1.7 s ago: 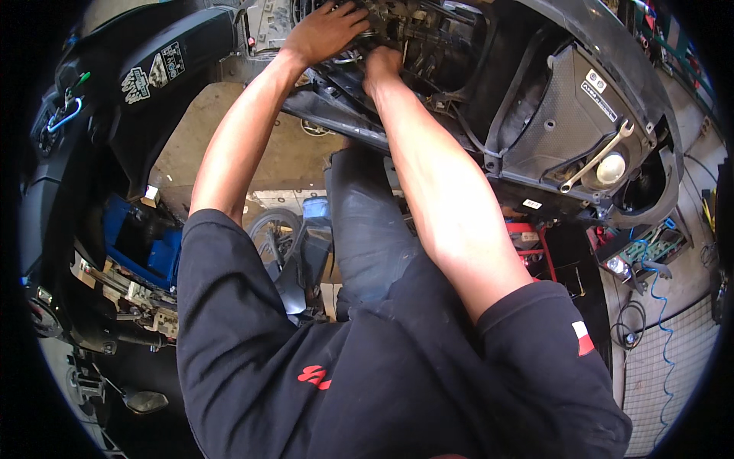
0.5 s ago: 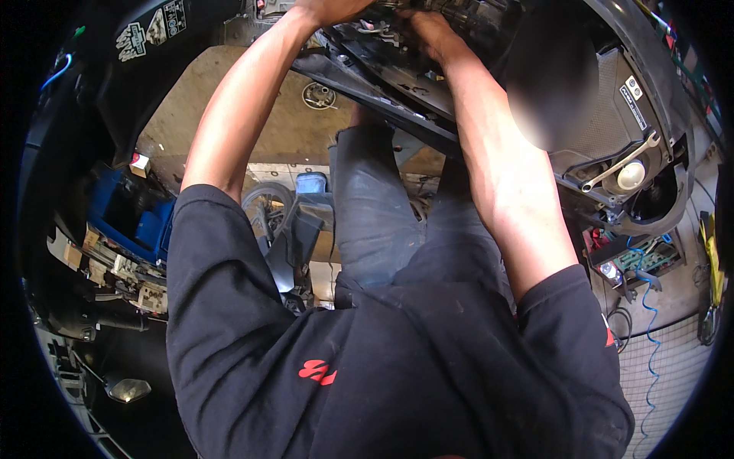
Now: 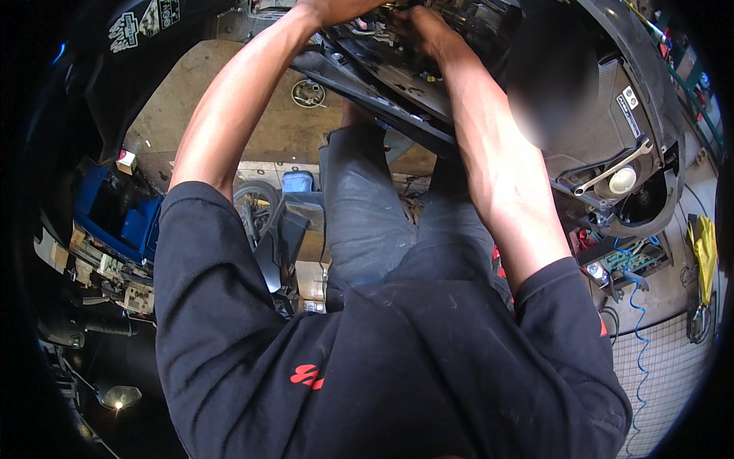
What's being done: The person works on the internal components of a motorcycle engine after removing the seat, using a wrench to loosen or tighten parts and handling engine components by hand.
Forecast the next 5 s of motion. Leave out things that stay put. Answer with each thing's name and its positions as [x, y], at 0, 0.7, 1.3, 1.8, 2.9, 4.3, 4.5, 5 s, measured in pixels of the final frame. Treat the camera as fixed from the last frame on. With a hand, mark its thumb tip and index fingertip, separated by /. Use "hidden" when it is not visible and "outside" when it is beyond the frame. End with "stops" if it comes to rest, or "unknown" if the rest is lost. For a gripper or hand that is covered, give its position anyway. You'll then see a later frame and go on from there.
metal throttle body: [384, 14] [379, 16] outside outside outside [399, 8] outside outside
left hand: [375, 6]/outside [371, 13]/outside [357, 5]/outside [355, 9]/outside [355, 10]/outside [380, 13]/outside [356, 20]/outside [361, 32]/[354, 16]
right hand: [398, 10]/[389, 10] [382, 19]/[382, 22] [376, 10]/[365, 9] [365, 4]/[353, 8] [362, 15]/[360, 16] [393, 20]/[388, 17] [390, 23]/[387, 20] [396, 16]/[393, 15]

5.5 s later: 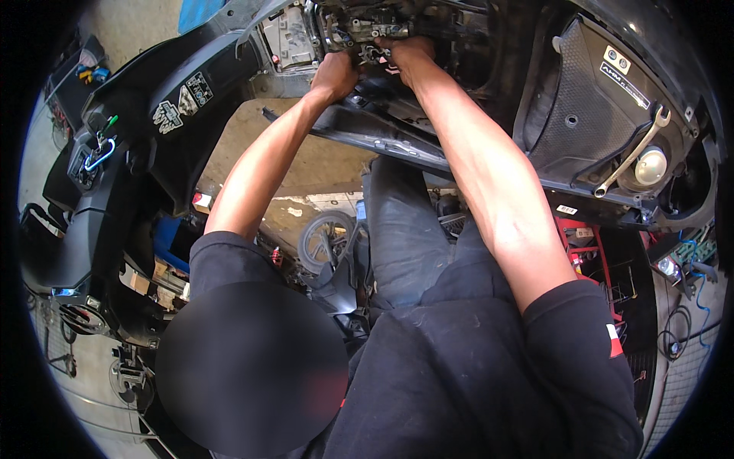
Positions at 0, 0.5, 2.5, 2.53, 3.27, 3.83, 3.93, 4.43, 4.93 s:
silver combination wrench: [634, 154] [634, 154] [634, 154] [634, 154] [634, 154] [634, 154] [634, 154] [634, 154] [621, 122]
left hand: [365, 70]/[357, 61] [355, 63]/[351, 47] [358, 60]/[368, 41] [358, 60]/[368, 41] [363, 60]/[368, 43] [361, 55]/[363, 45] [359, 57]/[359, 46] [368, 65]/[355, 44] [357, 67]/[342, 47]
right hand: [379, 41]/[391, 46] [381, 38]/[393, 44] [385, 48]/[377, 37] [385, 47]/[376, 36] [383, 47]/[377, 37] [376, 57]/[379, 42] [371, 80]/[374, 60] [635, 194]/[645, 191] [603, 171]/[612, 169]

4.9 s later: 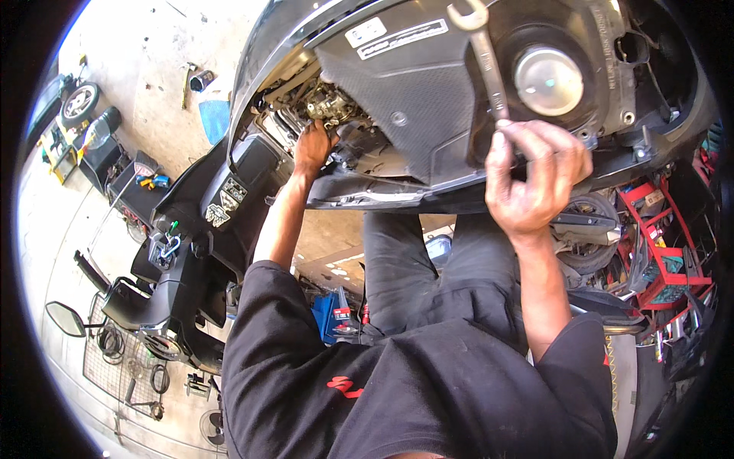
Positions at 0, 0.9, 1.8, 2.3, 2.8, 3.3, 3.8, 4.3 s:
silver combination wrench: [486, 63] [492, 109] [350, 131] [352, 127] [354, 123] [340, 125] [327, 143] [323, 149]
left hand: [337, 137]/[319, 127] [346, 134]/[328, 120] [312, 136]/[313, 120] [312, 134]/[312, 116] [309, 136]/[311, 112] [308, 134]/[308, 109] [306, 130]/[306, 110] [318, 138]/[310, 105]
right hand: [500, 133]/[506, 125] [483, 165]/[485, 139] [359, 156]/[362, 138] [361, 136]/[372, 133] [354, 129]/[363, 129] [344, 131]/[352, 129] [331, 154]/[336, 155] [318, 145]/[321, 158]

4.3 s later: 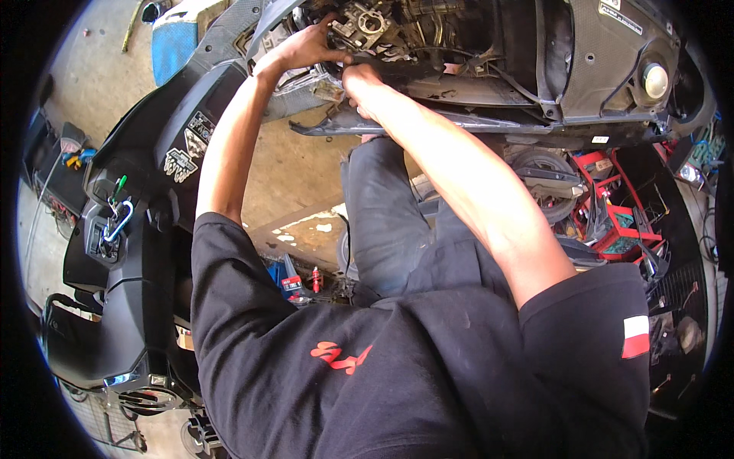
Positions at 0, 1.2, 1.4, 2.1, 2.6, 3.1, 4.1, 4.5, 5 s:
silver combination wrench: [347, 71] hidden hidden [403, 64] hidden hidden [377, 62] stops
metal throttle body: [364, 29] [361, 27] [369, 24] [386, 28] [390, 28] [392, 27] [387, 27] [389, 27] [391, 40]
left hand: [354, 54]/[336, 19] [334, 7]/[327, 9] [337, 10]/[328, 12] [367, 56]/[367, 28] [364, 51]/[363, 29] [359, 53]/[363, 33] stops
right hand: [347, 64]/[342, 82] [329, 56]/[315, 63] [344, 71]/[334, 77] [396, 71]/[414, 82] [384, 85]/[393, 86] [360, 82]/[363, 76] [388, 81]/[392, 73] [370, 85]/[379, 71] [380, 25]/[376, 25]

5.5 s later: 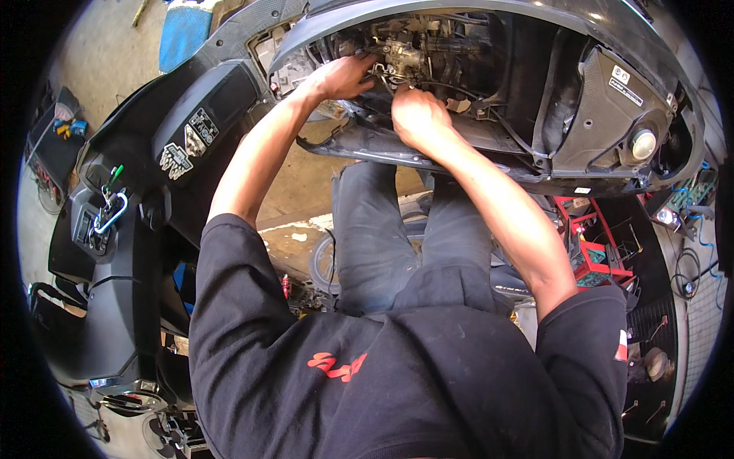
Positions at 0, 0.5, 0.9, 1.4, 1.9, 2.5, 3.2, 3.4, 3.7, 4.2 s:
left hand: [374, 81]/[376, 58] [374, 82]/[377, 58] [371, 82]/[375, 59] [371, 81]/[379, 55] [367, 80]/[369, 57] [371, 78]/[382, 55] [376, 78]/[385, 55] [368, 78]/[369, 72] [368, 81]/[367, 78] [375, 81]/[374, 70]
right hand: [406, 108]/[410, 99] [378, 108]/[386, 99] [403, 72]/[399, 74] [398, 112]/[402, 110] [380, 107]/[387, 101] [376, 91]/[372, 98] [383, 95]/[390, 94] [380, 81]/[386, 80] [383, 76]/[386, 76] [382, 51]/[380, 46]

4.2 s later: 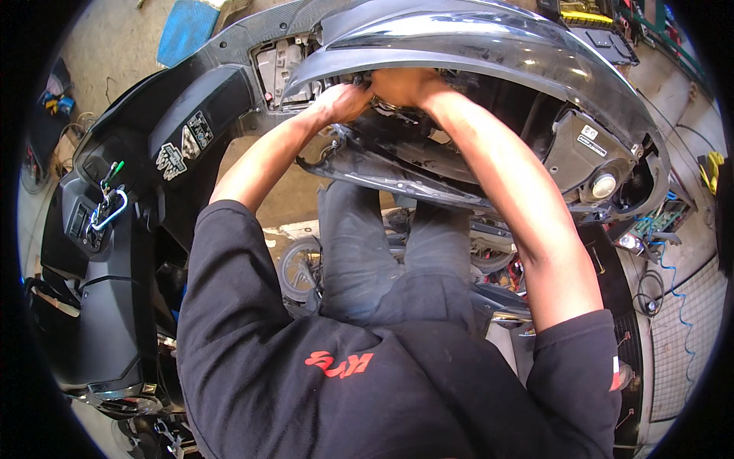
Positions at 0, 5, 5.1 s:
left hand: [364, 105]/[364, 94] [289, 111]/[283, 108] [291, 111]/[286, 108]
right hand: [378, 82]/[376, 75] [100, 128]/[84, 114] [124, 131]/[109, 112]

